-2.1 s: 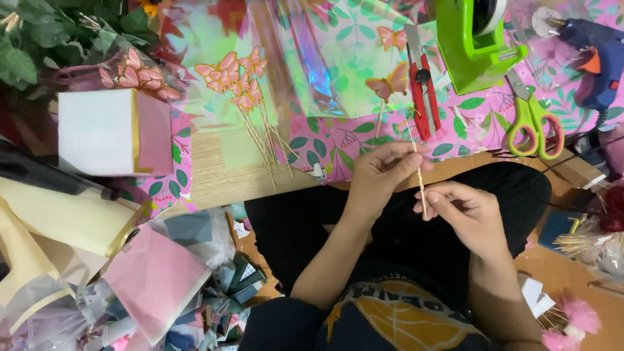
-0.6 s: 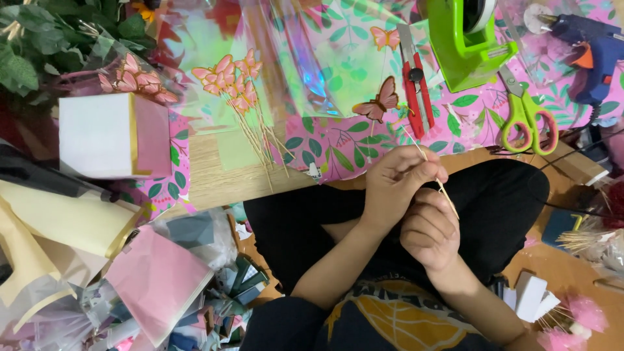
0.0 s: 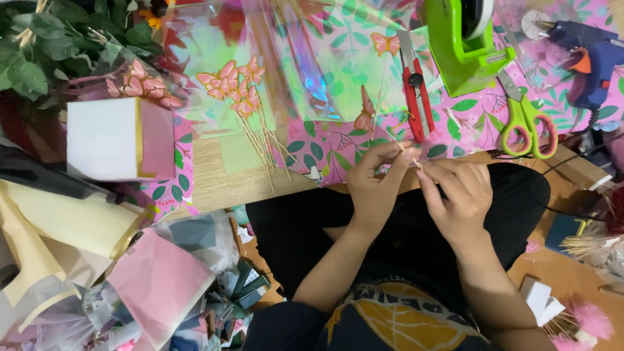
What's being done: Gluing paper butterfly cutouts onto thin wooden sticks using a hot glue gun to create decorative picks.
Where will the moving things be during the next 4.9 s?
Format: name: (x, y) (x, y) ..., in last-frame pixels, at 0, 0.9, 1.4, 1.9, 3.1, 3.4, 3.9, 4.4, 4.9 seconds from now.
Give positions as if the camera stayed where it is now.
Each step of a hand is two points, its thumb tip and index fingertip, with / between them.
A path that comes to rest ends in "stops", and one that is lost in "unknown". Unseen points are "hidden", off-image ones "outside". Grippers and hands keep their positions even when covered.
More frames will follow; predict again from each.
small pink butterfly pick: (370, 115) (358, 112) (370, 125) (413, 88) (478, 97) (488, 92) (489, 91) stops
left hand: (410, 152)/(403, 145) (418, 151)/(413, 143) (422, 151)/(417, 144) (419, 157)/(425, 147) (440, 176)/(443, 167) (440, 178)/(444, 170) (437, 181)/(440, 174) (434, 182)/(438, 174) (430, 177)/(435, 177)
right hand: (421, 168)/(420, 163) (422, 187)/(406, 200) (422, 157)/(425, 155) (429, 183)/(424, 178) (461, 123)/(459, 125) (468, 115)/(467, 115) (472, 113)/(471, 114) (473, 111)/(471, 114) (476, 108)/(474, 113)

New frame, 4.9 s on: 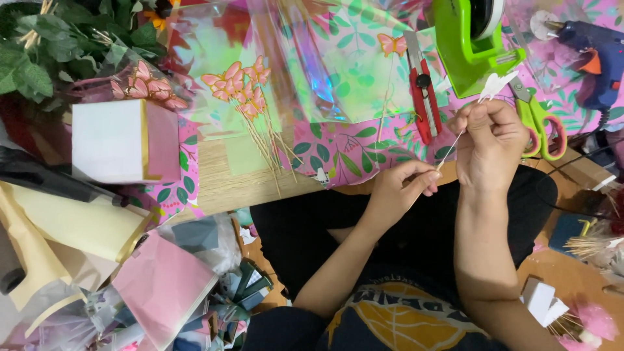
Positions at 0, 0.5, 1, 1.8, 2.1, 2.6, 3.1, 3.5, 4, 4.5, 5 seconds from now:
small pink butterfly pick: (494, 88) (508, 77) (510, 92) (522, 90) (499, 75) (457, 76) (496, 89) (492, 86) (362, 27) (337, 43) (337, 43)
large pink butterfly pick with white back: (223, 81) (223, 81) (223, 81) (223, 81) (223, 81) (223, 81) (223, 81) (223, 81) (223, 81) (223, 81) (224, 66)
left hand: (432, 177)/(438, 177) (428, 178)/(437, 172) (440, 190)/(438, 183) (438, 194)/(438, 177) (427, 181)/(426, 179) (421, 175)/(419, 178) (413, 172)/(409, 173) (414, 169)/(406, 171) (356, 158)/(352, 148) (282, 146)/(273, 138) (225, 124)/(217, 126)
right hand: (479, 108)/(477, 113) (492, 100)/(487, 105) (470, 133)/(464, 132) (476, 129)/(476, 129) (468, 120)/(454, 114) (431, 148)/(425, 155) (417, 158)/(420, 156) (415, 158)/(420, 156) (358, 119)/(359, 108) (359, 94)/(360, 96) (372, 127)/(371, 128)

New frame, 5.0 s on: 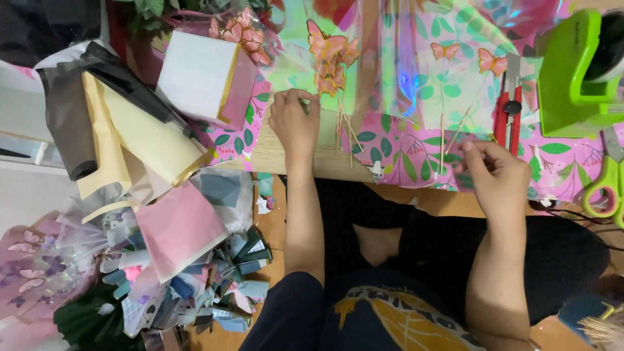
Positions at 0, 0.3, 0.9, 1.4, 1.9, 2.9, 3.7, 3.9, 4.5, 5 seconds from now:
large pink butterfly pick with white back: (327, 45) (307, 45) (465, 72) (563, 87) (487, 110) (479, 131) (553, 202) (546, 206) (490, 181) (481, 179)
left hand: (315, 99)/(308, 99) (299, 95)/(293, 88) (413, 148)/(409, 143) (349, 111)/(338, 99) (473, 176)/(481, 165) (493, 179)/(496, 173) (508, 240)/(525, 227) (522, 233)/(517, 206) (507, 191)/(494, 191) (501, 191)/(497, 167)
right hand: (467, 147)/(464, 148) (456, 151)/(451, 152) (417, 134)/(413, 136) (510, 144)/(498, 140) (487, 179)/(469, 175) (497, 207)/(494, 205) (570, 217)/(581, 205) (561, 221)/(572, 210) (477, 220)/(489, 204) (476, 221)/(482, 216)

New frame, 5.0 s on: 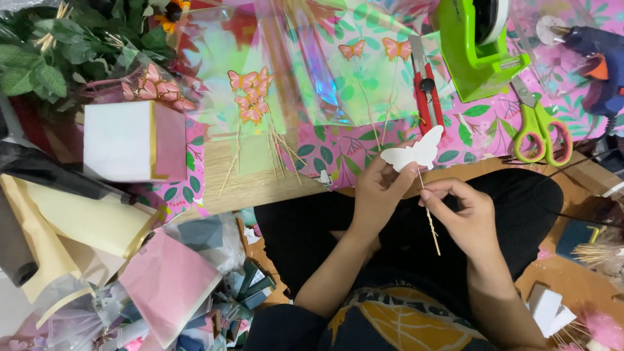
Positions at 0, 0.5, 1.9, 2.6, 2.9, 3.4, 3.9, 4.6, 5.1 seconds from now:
large pink butterfly pick with white back: (414, 154) (418, 155) (436, 173) (452, 200) (451, 198) (457, 198) (443, 183) (445, 188) (443, 194)
left hand: (420, 166)/(412, 143) (419, 168)/(414, 164) (432, 193)/(435, 182) (450, 217)/(450, 195) (446, 213)/(448, 189) (447, 210)/(459, 187) (438, 192)/(440, 172) (443, 202)/(442, 183) (442, 207)/(442, 187)
right hand: (416, 196)/(419, 191) (420, 195)/(420, 193) (459, 191)/(469, 183) (460, 199)/(471, 198) (454, 199)/(462, 200) (465, 188)/(473, 190) (447, 197)/(456, 201) (454, 190)/(464, 193) (449, 193)/(457, 194)

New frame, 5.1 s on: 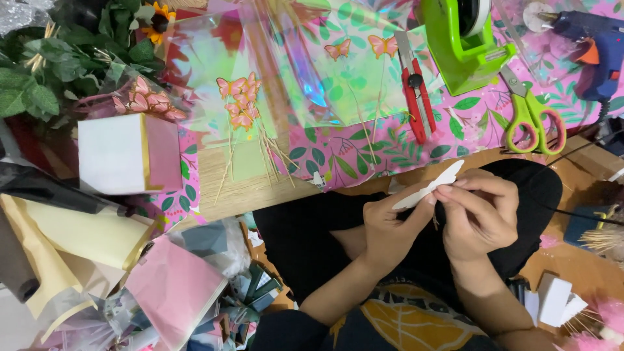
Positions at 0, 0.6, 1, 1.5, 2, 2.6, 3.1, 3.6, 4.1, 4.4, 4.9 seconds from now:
large pink butterfly pick with white back: (431, 189) (440, 197) (436, 195) (441, 197) (436, 196) (430, 190) (431, 184) (432, 187) (437, 185) (439, 182) (437, 178)
left hand: (430, 202)/(430, 182) (441, 210)/(443, 189) (437, 209)/(438, 190) (440, 213)/(443, 190) (437, 208)/(438, 188) (432, 204)/(431, 183) (431, 198)/(432, 185) (433, 202)/(432, 182) (434, 199)/(435, 178) (434, 192)/(438, 180) (430, 188)/(436, 175)
right hand: (438, 187)/(445, 188) (452, 188)/(458, 194) (446, 189)/(455, 191) (451, 191)/(456, 197) (448, 190)/(450, 195) (440, 186)/(444, 187) (442, 189)/(458, 185) (445, 182)/(448, 183) (442, 183)/(451, 183) (447, 182)/(443, 186) (434, 179)/(441, 177)

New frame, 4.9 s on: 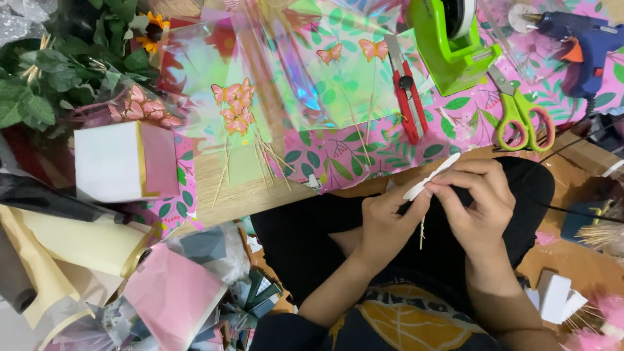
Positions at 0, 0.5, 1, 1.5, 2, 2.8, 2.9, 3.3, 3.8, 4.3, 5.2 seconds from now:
large pink butterfly pick with white back: (431, 178) (431, 179) (434, 173) (434, 170) (434, 175) (428, 172) (427, 172) (424, 185) (419, 158) (429, 161) (418, 155)
left hand: (424, 188)/(429, 175) (426, 185)/(430, 169) (425, 189)/(427, 167) (429, 187)/(428, 163) (427, 192)/(428, 169) (423, 189)/(422, 167) (420, 189)/(421, 164) (425, 186)/(424, 160) (420, 176)/(414, 142) (430, 178)/(427, 155) (420, 174)/(406, 137)
right hand: (428, 179)/(435, 177) (429, 183)/(433, 182) (429, 180)/(440, 176) (432, 172)/(442, 167) (434, 177)/(443, 172) (427, 180)/(437, 171) (427, 180)/(432, 177) (429, 193)/(433, 189) (507, 148)/(511, 143) (539, 99)/(546, 92) (447, 192)/(457, 187)

